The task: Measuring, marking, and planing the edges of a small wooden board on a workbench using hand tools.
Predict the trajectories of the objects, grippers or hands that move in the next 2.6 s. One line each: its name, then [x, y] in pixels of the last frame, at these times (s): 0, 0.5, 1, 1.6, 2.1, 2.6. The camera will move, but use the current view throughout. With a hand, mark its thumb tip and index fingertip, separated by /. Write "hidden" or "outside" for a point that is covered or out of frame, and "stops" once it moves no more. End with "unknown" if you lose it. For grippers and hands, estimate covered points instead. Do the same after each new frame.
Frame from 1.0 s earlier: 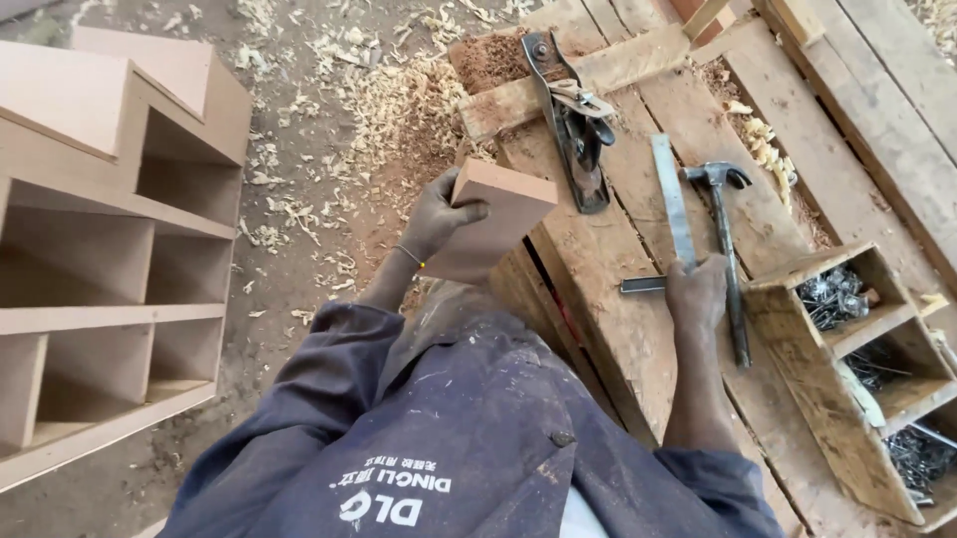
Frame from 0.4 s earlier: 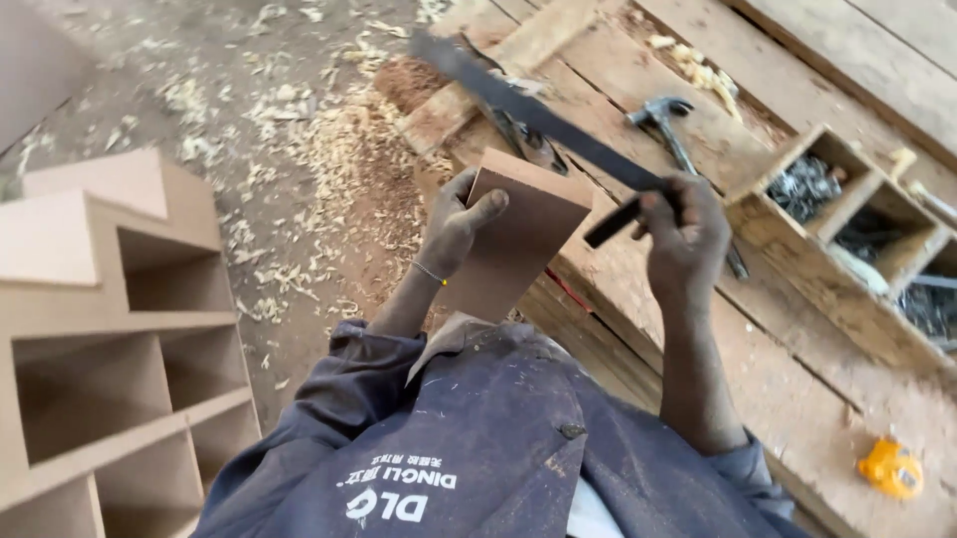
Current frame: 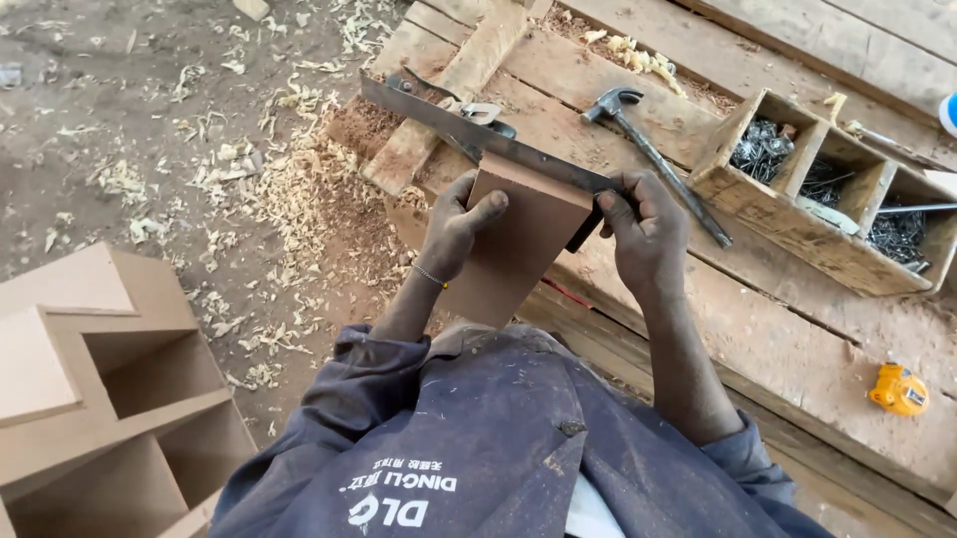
small brown wooden board: [516, 239] [493, 207] [485, 192] [475, 184] [464, 184] [483, 175]
metal try square: [523, 154] [517, 122] [507, 116] [502, 108] [648, 128] [610, 150]
left hand: [515, 191]/[509, 189] [504, 151]/[503, 155] [495, 130]/[491, 142] [491, 116]/[486, 130] [459, 127]/[461, 118] [420, 110]/[448, 112]
right hand: [603, 189]/[605, 181] [591, 165]/[597, 157] [581, 157]/[586, 147] [576, 149]/[583, 138] [648, 193]/[652, 187] [610, 224]/[604, 220]

